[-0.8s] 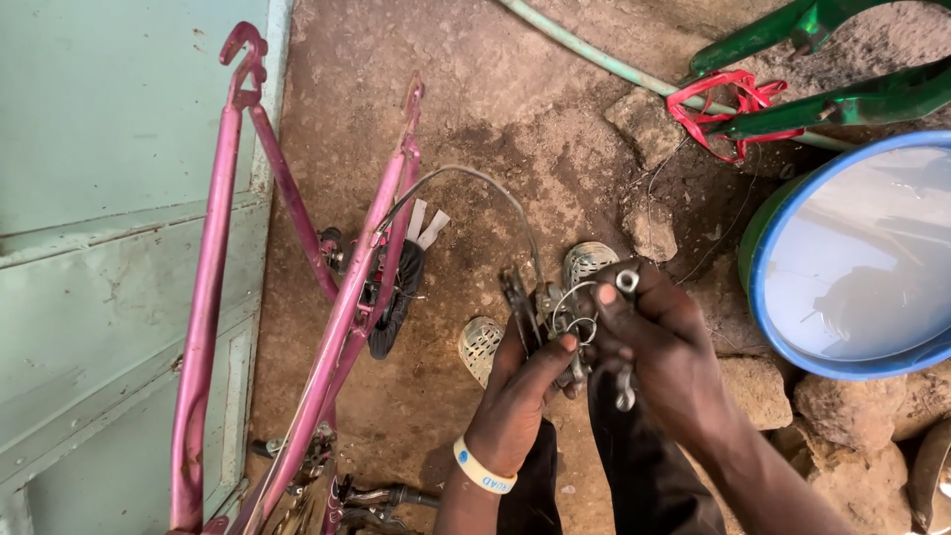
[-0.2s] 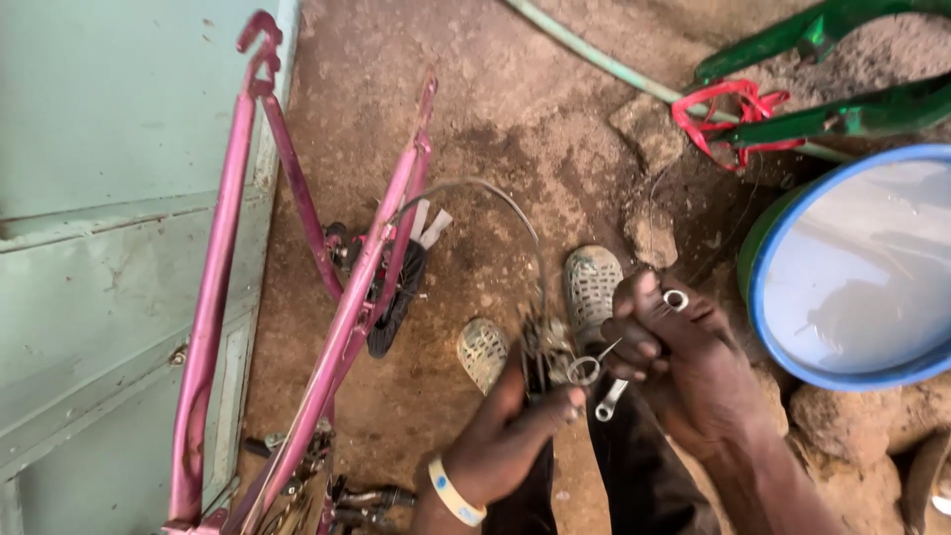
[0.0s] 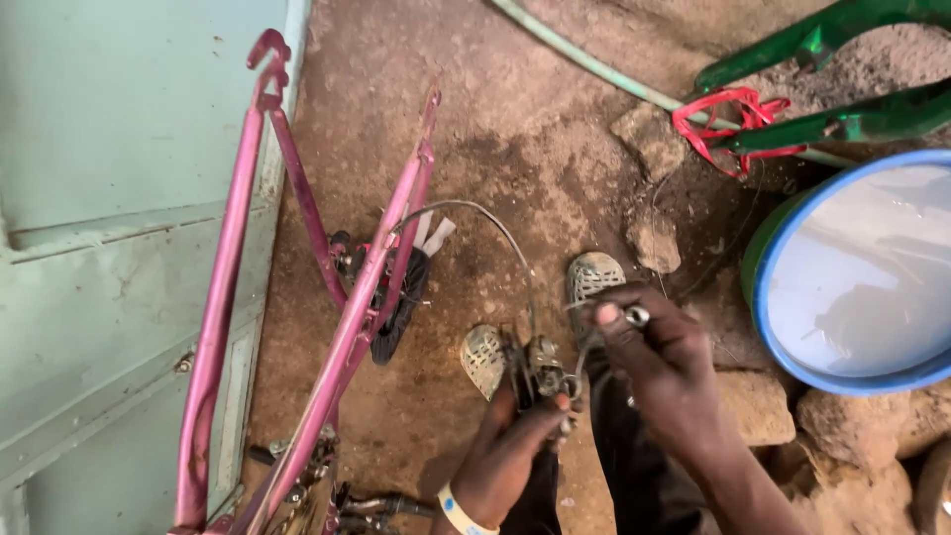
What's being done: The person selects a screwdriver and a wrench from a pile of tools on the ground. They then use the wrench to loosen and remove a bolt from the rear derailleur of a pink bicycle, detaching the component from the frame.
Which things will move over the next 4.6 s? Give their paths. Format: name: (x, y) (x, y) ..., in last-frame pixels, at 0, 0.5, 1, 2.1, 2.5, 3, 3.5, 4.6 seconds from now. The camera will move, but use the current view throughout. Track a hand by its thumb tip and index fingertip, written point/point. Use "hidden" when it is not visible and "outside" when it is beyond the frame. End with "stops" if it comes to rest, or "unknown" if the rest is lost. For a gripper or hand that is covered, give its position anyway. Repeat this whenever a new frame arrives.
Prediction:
metal rear derailleur: (541, 379) (555, 369) (559, 361) (532, 349) (548, 352) (531, 364) (535, 382) (507, 451)
silver ring wrench: (635, 349) (632, 331) (631, 378) (647, 354) (621, 362) (637, 386) (626, 431) (551, 380)
thin gear cable: (498, 226) (510, 220) (512, 223) (495, 213) (504, 212) (493, 220) (491, 225) (452, 440)
left hand: (563, 398)/(562, 363) (575, 391)/(570, 356) (577, 376)/(576, 349) (539, 353)/(542, 343) (563, 357)/(565, 334) (542, 373)/(543, 330) (528, 380)/(519, 339) (480, 435)/(524, 431)
right hand: (601, 319)/(583, 326) (590, 337)/(587, 325) (592, 389)/(582, 372) (622, 358)/(608, 348) (581, 373)/(585, 343) (591, 350)/(587, 370) (637, 351)/(603, 380) (525, 363)/(506, 366)

